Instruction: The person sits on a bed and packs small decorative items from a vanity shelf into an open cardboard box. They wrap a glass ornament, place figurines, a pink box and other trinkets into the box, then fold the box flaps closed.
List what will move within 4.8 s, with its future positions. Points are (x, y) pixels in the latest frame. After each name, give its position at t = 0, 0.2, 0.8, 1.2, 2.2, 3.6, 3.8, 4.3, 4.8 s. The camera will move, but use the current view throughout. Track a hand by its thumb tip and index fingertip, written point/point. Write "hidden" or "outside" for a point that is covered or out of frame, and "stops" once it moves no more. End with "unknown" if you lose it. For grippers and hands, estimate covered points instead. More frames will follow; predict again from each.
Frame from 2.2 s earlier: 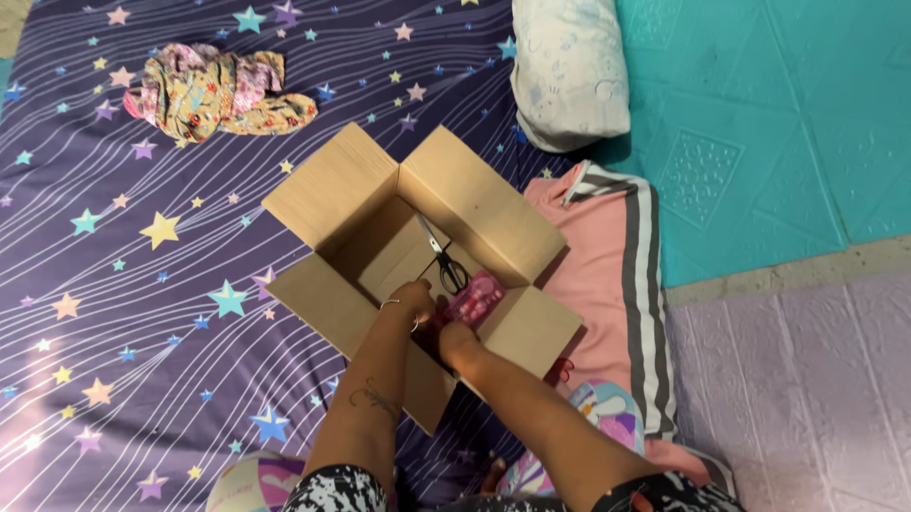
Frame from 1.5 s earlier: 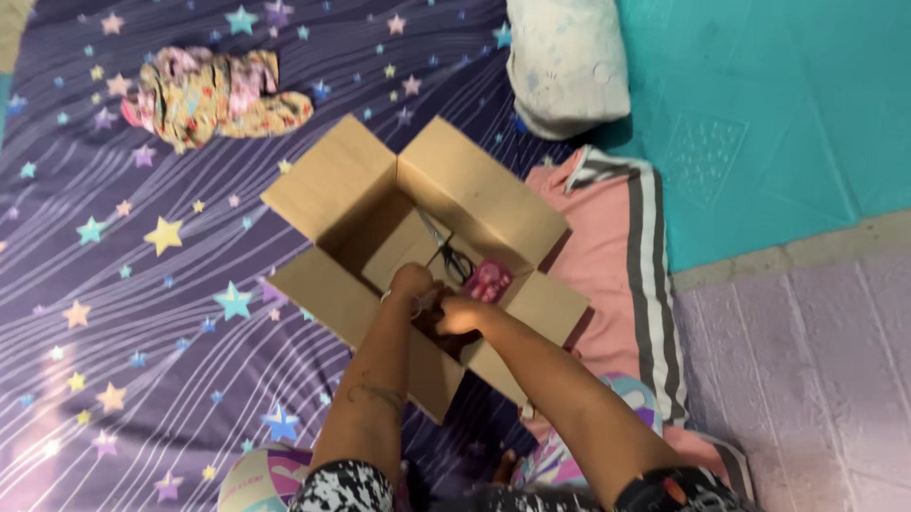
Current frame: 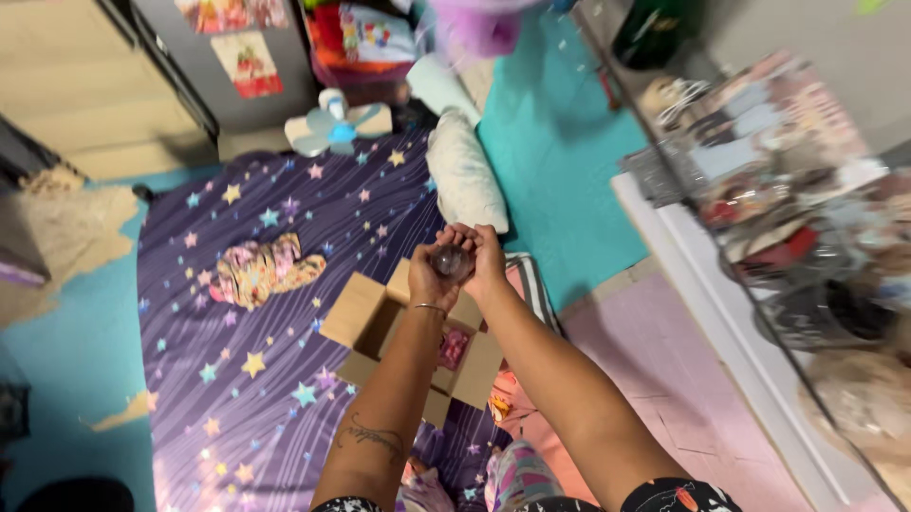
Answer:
clear glass ball: (451, 262) (457, 246) (548, 207) (595, 154) (704, 43) (713, 19) (724, 9) (718, 19) (697, 37)
left hand: (433, 244)/(453, 230) (437, 226)/(462, 212) (528, 181)/(552, 175) (569, 137)/(590, 127) (648, 70)/(660, 60) (668, 26)/(684, 47) (674, 24)/(697, 40) (658, 68)/(660, 68) (660, 110)/(673, 95)
right hand: (478, 226)/(457, 228) (489, 210)/(466, 211) (591, 175)/(560, 172) (620, 143)/(606, 138) (696, 37)/(707, 32) outside/(722, 12) outside/(713, 1) (698, 30)/(698, 17) (676, 48)/(682, 37)

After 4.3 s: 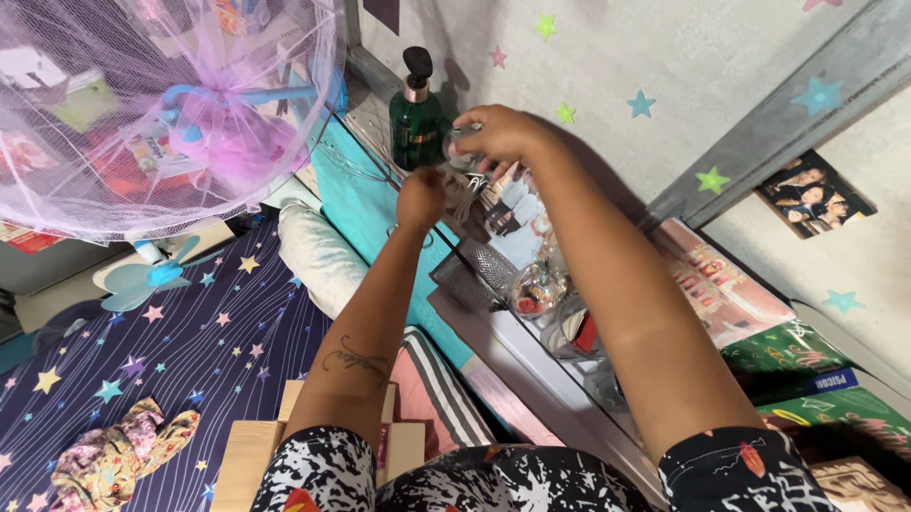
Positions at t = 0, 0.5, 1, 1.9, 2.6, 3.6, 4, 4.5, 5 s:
clear glass ball: (464, 148) (458, 154) (437, 161) (446, 180) stops
left hand: (442, 172)/(446, 168) (460, 207)/(467, 190) (454, 200)/(443, 181) (454, 203)/(425, 169) (407, 210)/(392, 180) (251, 416)/(186, 406) (253, 485)/(207, 465) (277, 499)/(239, 478) (343, 484)/(315, 465)
right hand: (455, 151)/(455, 128) (448, 160)/(453, 139) (423, 160)/(437, 153) (435, 180)/(460, 171) (427, 147)/(438, 138) (276, 405)/(270, 353) (275, 472)/(272, 410) (292, 500)/(283, 441) (347, 487)/(342, 445)

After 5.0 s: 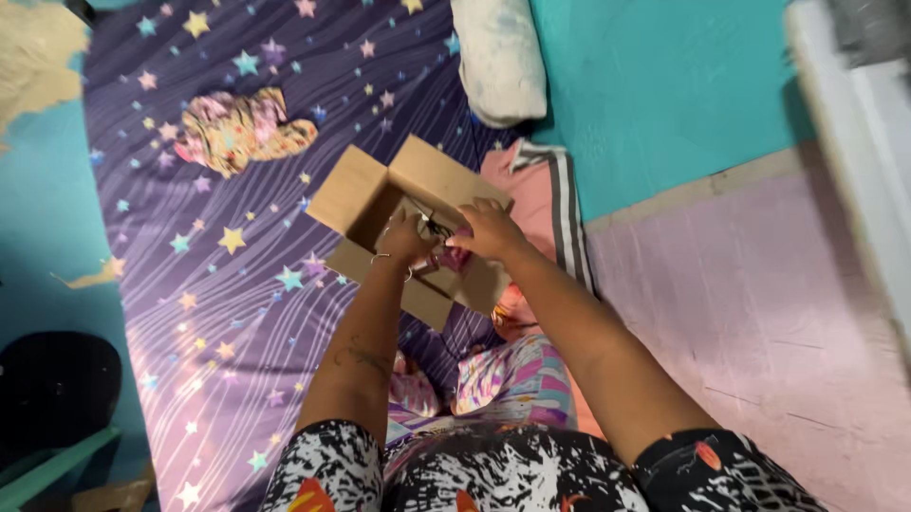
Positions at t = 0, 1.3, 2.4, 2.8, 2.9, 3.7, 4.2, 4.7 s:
pink plastic box: (454, 255) (453, 261) (439, 256) (453, 232) (453, 229) (493, 181) (525, 113) (553, 76)
small wrapped bottle with pink ribbon: (424, 266) hidden hidden (424, 226) (420, 222) (442, 166) hidden hidden
left hand: (443, 244)/(421, 214) (432, 261)/(430, 257) (432, 244)/(415, 234) (434, 227)/(416, 216) (433, 226)/(416, 211) (455, 181)/(433, 157) (509, 147)/(479, 124) (501, 118)/(504, 88)
right hand: (451, 245)/(460, 206) (445, 253)/(443, 239) (444, 261)/(439, 242) (438, 231)/(449, 223) (439, 226)/(450, 226) (480, 165)/(476, 166) (526, 84)/(518, 80) (568, 24)/(552, 32)

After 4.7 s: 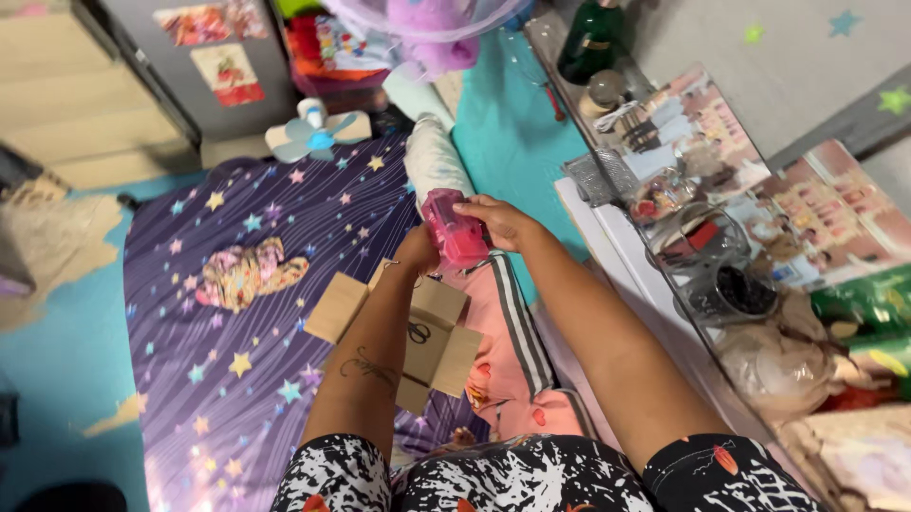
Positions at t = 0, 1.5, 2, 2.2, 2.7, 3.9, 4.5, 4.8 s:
pink plastic box: (455, 229) (610, 397) outside outside outside outside outside outside
left hand: (437, 250)/(437, 232) (567, 396)/(579, 385) outside/(754, 483) outside outside outside outside outside
right hand: (455, 204)/(452, 204) (656, 414)/(641, 405) outside outside outside outside outside outside

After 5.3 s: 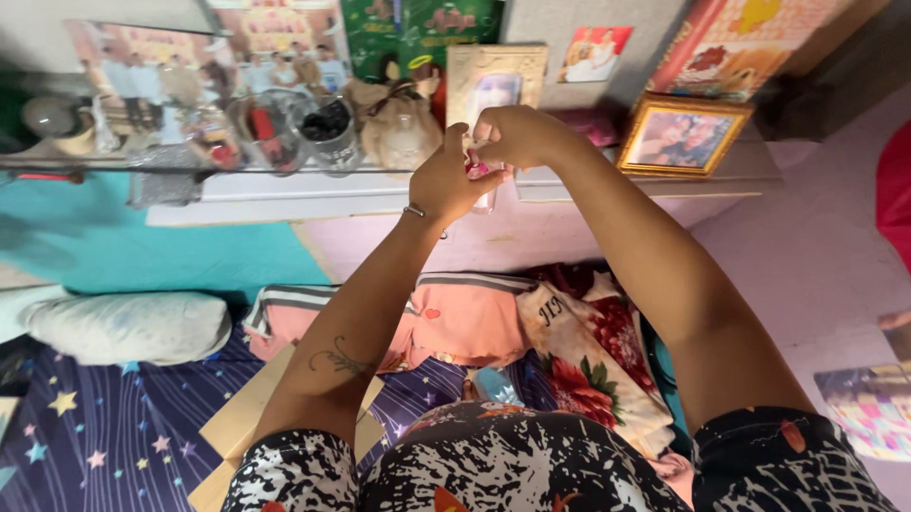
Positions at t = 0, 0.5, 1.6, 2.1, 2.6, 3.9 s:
small wrapped bottle with pink ribbon: (481, 178) (388, 175) (366, 146) (398, 101) (418, 111) (372, 151)
left hand: (504, 177)/(465, 127) (420, 194)/(348, 136) (375, 200)/(351, 171) (403, 175)/(372, 148) (418, 171)/(390, 141) (281, 152)/(234, 118)
right hand: (479, 158)/(483, 143) (395, 152)/(374, 131) (370, 131)/(361, 116) (405, 81)/(400, 54) (421, 90)/(418, 64) (369, 134)/(359, 119)

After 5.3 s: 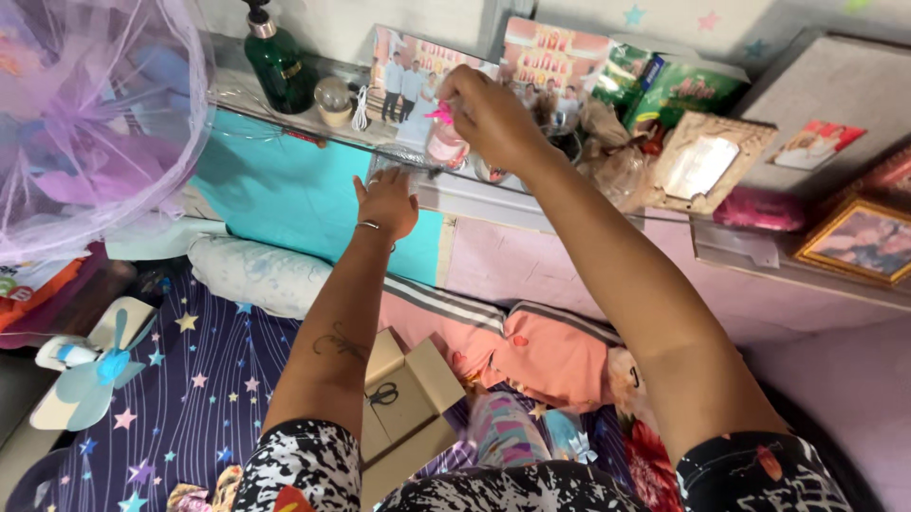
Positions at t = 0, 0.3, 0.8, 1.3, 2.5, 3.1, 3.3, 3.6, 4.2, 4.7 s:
small wrapped bottle with pink ribbon: (446, 137) (407, 120) (408, 128) (417, 135) (415, 122) (417, 129) stops
left hand: (412, 197)/(405, 173) (399, 172)/(400, 155) (397, 159)/(406, 151) (403, 162)/(404, 151) (439, 147)/(420, 123) (438, 149)/(434, 133) (427, 155)/(419, 129) (387, 179)/(370, 152) (337, 317)/(309, 303) (330, 397)/(294, 396)
right hand: (454, 116)/(451, 95) (415, 100)/(404, 82) (413, 119)/(396, 102) (417, 120)/(402, 114) (465, 127)/(471, 104) (482, 126)/(495, 101) (496, 139)/(506, 102) (463, 145)/(470, 143) (391, 286)/(387, 243) (395, 320)/(382, 279)

